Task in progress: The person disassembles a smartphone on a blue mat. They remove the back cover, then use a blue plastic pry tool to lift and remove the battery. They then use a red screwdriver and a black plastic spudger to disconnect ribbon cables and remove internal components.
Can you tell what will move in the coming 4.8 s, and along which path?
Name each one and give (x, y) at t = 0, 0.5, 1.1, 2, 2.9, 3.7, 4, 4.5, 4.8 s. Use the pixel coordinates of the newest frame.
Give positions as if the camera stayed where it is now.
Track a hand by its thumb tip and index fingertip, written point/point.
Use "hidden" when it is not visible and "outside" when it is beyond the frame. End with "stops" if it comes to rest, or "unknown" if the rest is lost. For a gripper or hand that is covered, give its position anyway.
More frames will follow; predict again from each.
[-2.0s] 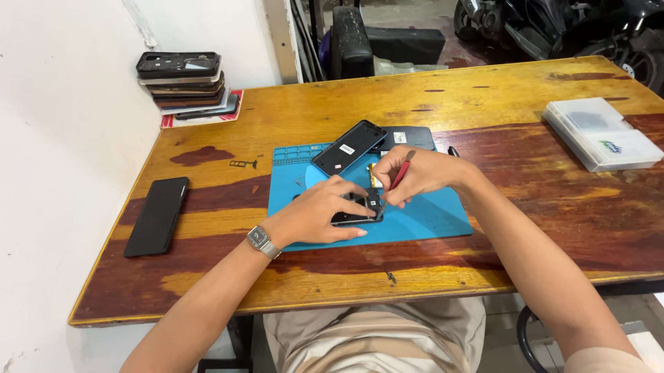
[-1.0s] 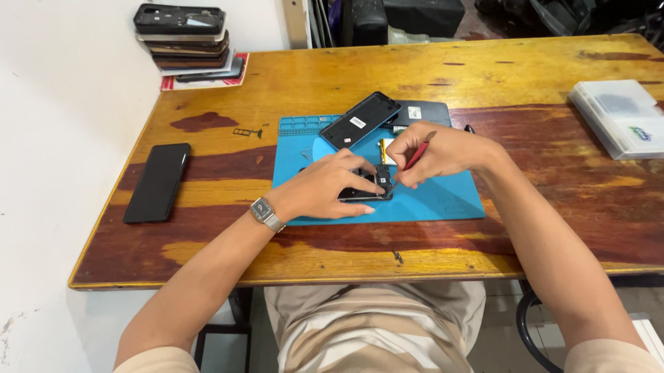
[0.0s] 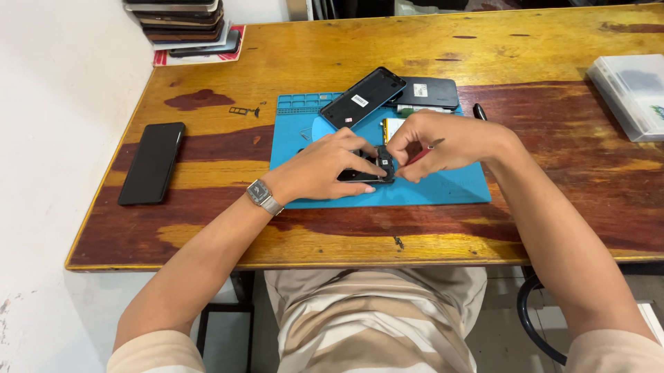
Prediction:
red-handled metal pry tool: (418, 156) (400, 193) (414, 176) (396, 181) (411, 150) (407, 123) (402, 121) (356, 139) (352, 148)
left hand: (367, 195)/(382, 178) (368, 194)/(372, 177) (369, 197)/(381, 176) (368, 196)/(375, 174) (364, 194)/(373, 169) (366, 195)/(372, 172) (365, 196)/(374, 172) (366, 196)/(362, 172) (363, 195)/(357, 177)
right hand: (407, 179)/(422, 170) (403, 194)/(396, 190) (402, 188)/(412, 180) (396, 191)/(399, 187) (398, 159)/(407, 154) (383, 133)/(395, 146) (380, 134)/(393, 148) (359, 144)/(373, 147) (353, 152)/(370, 146)

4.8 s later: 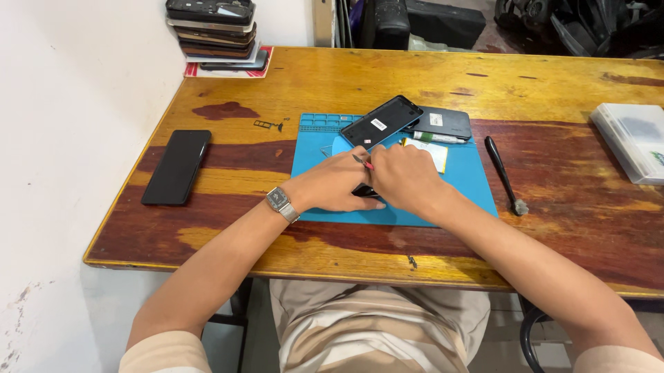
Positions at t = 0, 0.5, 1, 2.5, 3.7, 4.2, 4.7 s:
red-handled metal pry tool: (369, 166) (400, 150) (411, 161) (443, 127) (412, 168) (411, 168) (419, 146)
small black speaker module: (399, 178) (399, 178) (405, 175) (446, 163) stops
left hand: (377, 211)/(372, 194) (377, 209)/(387, 186) (383, 210)/(391, 184) (381, 207)/(387, 177) (384, 209)/(392, 174) (388, 209)/(394, 173) (388, 208)/(393, 162)
right hand: (370, 170)/(386, 165) (406, 149)/(407, 141) (409, 195)/(397, 160) (445, 136)/(450, 132) (420, 178)/(415, 183) (415, 177)/(415, 182) (419, 154)/(410, 151)

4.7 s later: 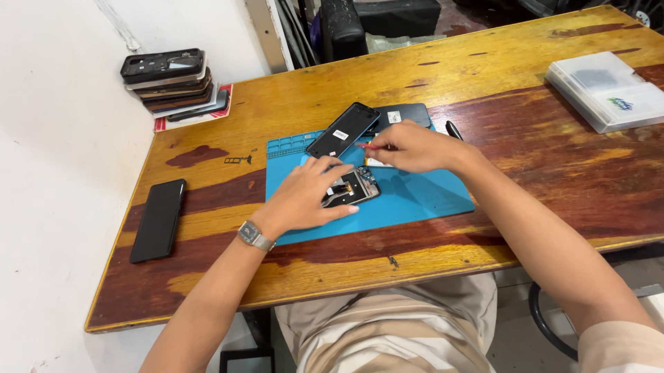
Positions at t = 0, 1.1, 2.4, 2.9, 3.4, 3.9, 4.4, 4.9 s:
red-handled metal pry tool: (373, 147) (436, 102) (416, 77) (377, 102) (382, 115) (376, 118) (409, 113) (414, 110)
black long-handled brush: (455, 133) (455, 133) (389, 124) (360, 144) (366, 153) (363, 160) (424, 156) (418, 146)
left hand: (354, 213)/(351, 168) (327, 202)/(309, 171) (329, 230)/(329, 185) (331, 231)/(335, 182) stops
right hand: (374, 154)/(367, 153) (431, 111)/(441, 103) (412, 89)/(409, 86) (377, 115)/(378, 111) (377, 124)/(374, 117) (376, 128)/(373, 121) (418, 119)/(409, 122) (402, 111)/(414, 115)

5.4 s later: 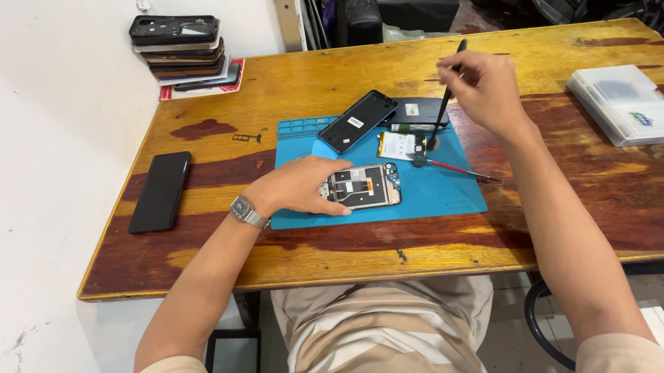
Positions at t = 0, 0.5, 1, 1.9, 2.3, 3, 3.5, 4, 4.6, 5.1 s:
black long-handled brush: (446, 96) (396, 128) (396, 134) (394, 134) (393, 132) (395, 126) (394, 132) (389, 136) (377, 143) (371, 147)
left hand: (346, 216)/(351, 167) (345, 215)/(348, 165) (345, 215)/(351, 167) (346, 215)/(348, 166) (346, 216)/(350, 166) (346, 215)/(350, 166) (346, 215)/(350, 166) (345, 191)/(352, 172) (344, 189)/(351, 172) (339, 184)/(348, 171)
right hand: (442, 73)/(438, 63) (396, 100)/(398, 88) (394, 113)/(397, 103) (395, 111)/(402, 103) (396, 105)/(406, 95) (394, 101)/(407, 95) (391, 111)/(402, 101) (386, 112)/(395, 105) (383, 117)/(389, 107) (376, 126)/(385, 118)

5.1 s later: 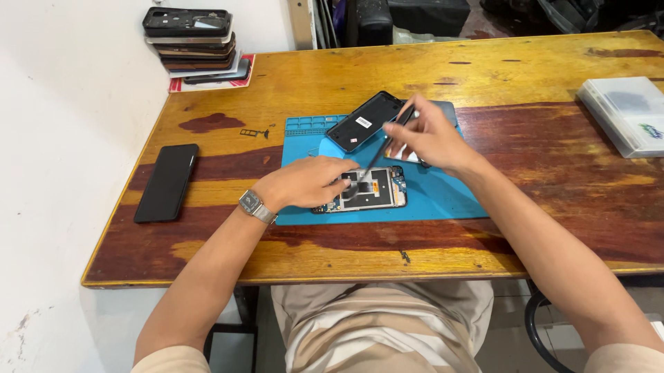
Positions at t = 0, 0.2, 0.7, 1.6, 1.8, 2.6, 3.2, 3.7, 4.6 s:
black long-handled brush: (382, 148) (386, 143) (378, 175) (375, 180) (380, 175) (387, 155) (377, 162) (386, 159) (400, 151)
left hand: (348, 183)/(357, 171) (347, 182)/(357, 171) (347, 185)/(356, 173) (348, 187)/(353, 176) (350, 187)/(355, 175) (350, 195)/(358, 174) (353, 194)/(358, 171) (351, 195)/(356, 176) (355, 222)/(357, 169)
right hand: (387, 127)/(397, 120) (394, 117)/(407, 112) (394, 152)/(411, 149) (391, 150)/(408, 157) (388, 149)/(416, 158) (397, 132)/(426, 144) (391, 138)/(415, 145) (397, 138)/(422, 143) (411, 129)/(438, 136)

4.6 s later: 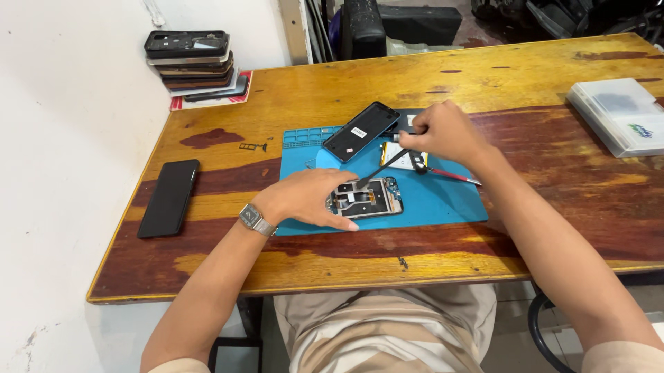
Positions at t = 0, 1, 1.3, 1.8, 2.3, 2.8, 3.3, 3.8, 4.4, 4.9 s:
right hand: (404, 137)/(431, 143) (425, 129)/(449, 134) (422, 131)/(445, 137) (405, 139)/(429, 149) (399, 141)/(418, 151) (400, 141)/(424, 149) (401, 140)/(431, 149) (398, 143)/(424, 148) (412, 140)/(426, 139) (416, 133)/(440, 138)

